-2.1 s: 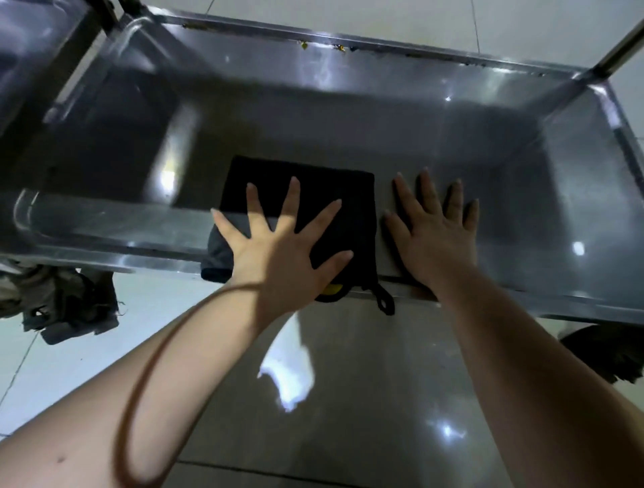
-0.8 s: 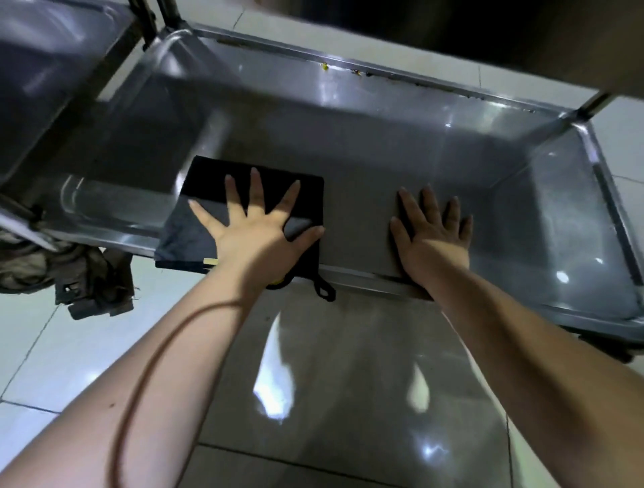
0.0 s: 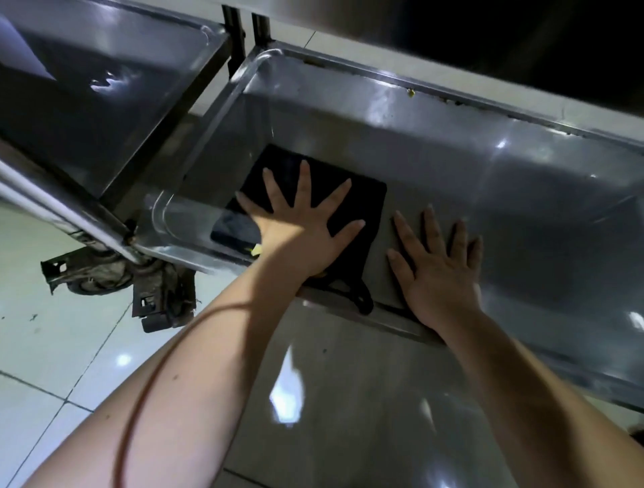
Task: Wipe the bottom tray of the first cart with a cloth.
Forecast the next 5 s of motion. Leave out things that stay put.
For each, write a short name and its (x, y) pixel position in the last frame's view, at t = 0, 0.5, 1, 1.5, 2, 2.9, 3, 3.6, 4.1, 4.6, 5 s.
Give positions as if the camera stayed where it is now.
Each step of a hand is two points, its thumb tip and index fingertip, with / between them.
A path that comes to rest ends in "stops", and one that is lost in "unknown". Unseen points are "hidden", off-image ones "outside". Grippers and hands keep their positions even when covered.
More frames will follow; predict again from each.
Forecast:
black cleaning cloth with yellow underside: (304, 216) (311, 184) (275, 210) (259, 171) (228, 211) (244, 235) (277, 237) (556, 322) (643, 333) outside outside
left hand: (360, 218)/(344, 175) (362, 196)/(346, 160) (324, 214)/(314, 172) (308, 189)/(300, 147) (288, 215)/(268, 170) (308, 255)/(296, 205) (336, 262)/(323, 211) (582, 335)/(576, 289) (470, 287)/(461, 242) (488, 304)/(481, 257) outside/(643, 264)
right hand: (393, 250)/(402, 211) (392, 250)/(401, 211) (393, 249)/(402, 214) (393, 249)/(401, 211) (376, 246)/(386, 210) (382, 251)/(396, 213) (402, 262)/(412, 221) (615, 321)/(626, 284) (600, 312)/(616, 269) outside outside

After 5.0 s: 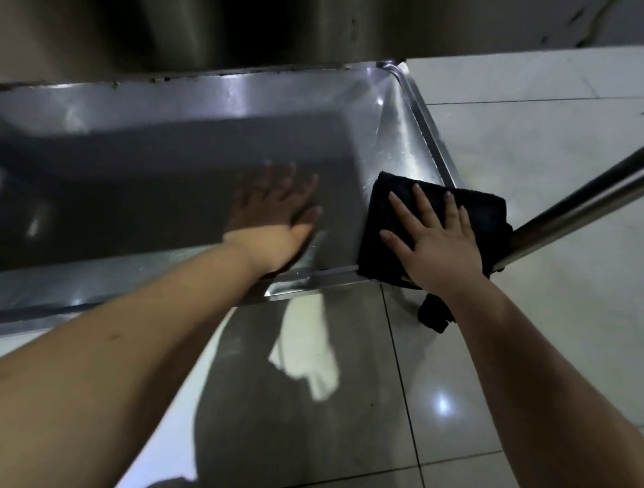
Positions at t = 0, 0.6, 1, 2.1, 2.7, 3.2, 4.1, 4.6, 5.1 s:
black cleaning cloth with yellow underside: (435, 231) (402, 145) (430, 200) (103, 272) (9, 291) outside outside (47, 302) outside
left hand: (317, 203)/(313, 167) (352, 210)/(349, 178) (351, 210)/(349, 175) (5, 299)/(11, 252) (38, 277)/(27, 236) outside outside (26, 301)/(48, 271) outside
right hand: (385, 233)/(394, 192) (361, 137)/(371, 113) (385, 190)/(394, 157) (35, 299)/(46, 251) (91, 276)/(105, 260) (50, 291)/(53, 271) (53, 292)/(56, 268) (68, 269)/(86, 241) (5, 328)/(9, 301)

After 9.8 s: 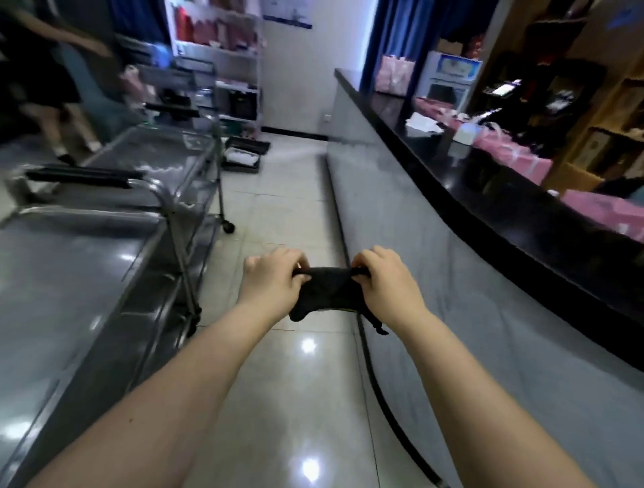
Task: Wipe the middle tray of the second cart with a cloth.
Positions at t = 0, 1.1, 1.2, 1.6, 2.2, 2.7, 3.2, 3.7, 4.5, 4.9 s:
black cleaning cloth with yellow underside: (330, 290) (184, 236) (176, 242) (183, 273) (170, 331) (134, 350) (97, 341) (145, 305) (160, 290) (143, 336)
left hand: (307, 269)/(306, 265) (162, 238)/(162, 235) (160, 249)/(159, 244) (172, 282)/(168, 278) (157, 340)/(153, 337) (80, 374)/(68, 374) (78, 373)/(59, 372) (93, 365)/(64, 372) stops
right hand: (363, 273)/(357, 270) (198, 226)/(193, 226) (192, 234)/(187, 233) (190, 262)/(184, 264) (178, 316)/(171, 320) (122, 350)/(110, 342) (81, 358)/(64, 349) (131, 320)/(119, 310) (149, 302)/(138, 293) (134, 350)/(115, 343)

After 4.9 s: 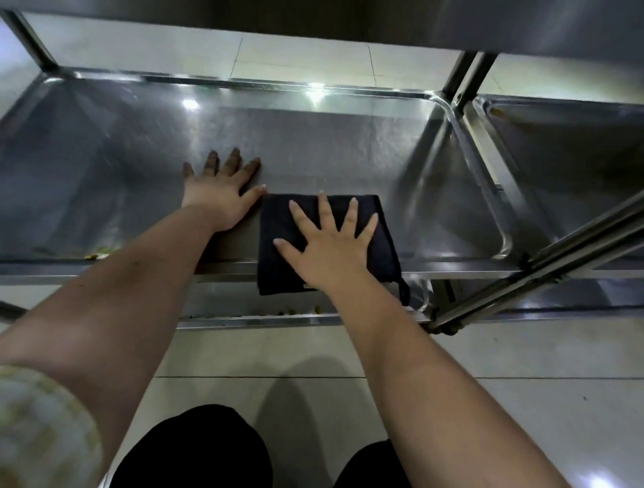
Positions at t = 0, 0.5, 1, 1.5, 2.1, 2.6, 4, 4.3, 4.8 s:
black cleaning cloth with yellow underside: (327, 244) (423, 235) (440, 237) (275, 247) (205, 230) (202, 245) (70, 249) outside outside
left hand: (262, 186)/(255, 157) (263, 186)/(256, 157) (261, 186)/(254, 158) (251, 165)/(254, 138) (257, 220)/(244, 186) (265, 259)/(248, 209) (131, 255)/(112, 203) (64, 231)/(45, 182) (69, 231)/(54, 178)
right hand: (285, 237)/(302, 200) (379, 217)/(403, 190) (401, 226)/(419, 198) (226, 245)/(249, 207) (314, 234)/(328, 205) (280, 217)/(298, 190) (166, 218)/(172, 184) (159, 218)/(163, 187) (155, 218)/(163, 186)

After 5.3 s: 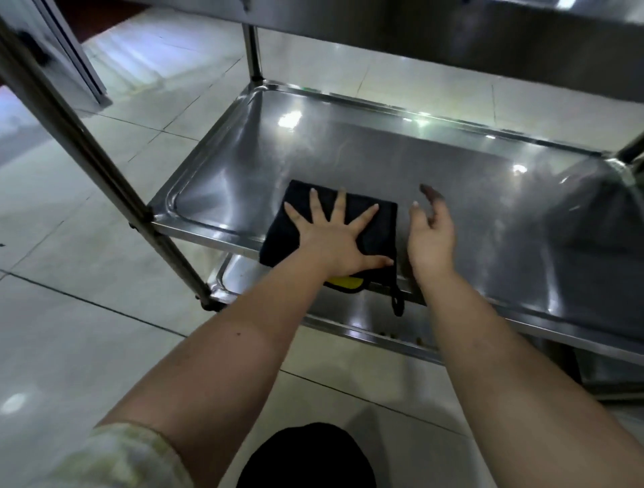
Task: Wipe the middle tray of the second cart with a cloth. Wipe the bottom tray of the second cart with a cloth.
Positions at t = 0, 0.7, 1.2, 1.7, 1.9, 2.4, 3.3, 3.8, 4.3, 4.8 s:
black cleaning cloth with yellow underside: (332, 236) (408, 260) (512, 314) (506, 423) (463, 427) (486, 373) (477, 306) (479, 350) (515, 362) (507, 370)
left hand: (389, 259)/(374, 201) (404, 216)/(394, 203) (497, 275)/(484, 262) (486, 395)/(470, 374) (446, 400)/(440, 391) (471, 335)/(477, 328) (432, 313)/(431, 291) stops
right hand: (412, 204)/(418, 185) (441, 226)/(453, 215) (559, 291)/(555, 272) (548, 412)/(543, 401) (498, 425)/(495, 418) (520, 357)/(516, 348) (449, 296)/(459, 277) (450, 344)/(458, 319) (481, 356)/(492, 333) (482, 366)/(490, 343)

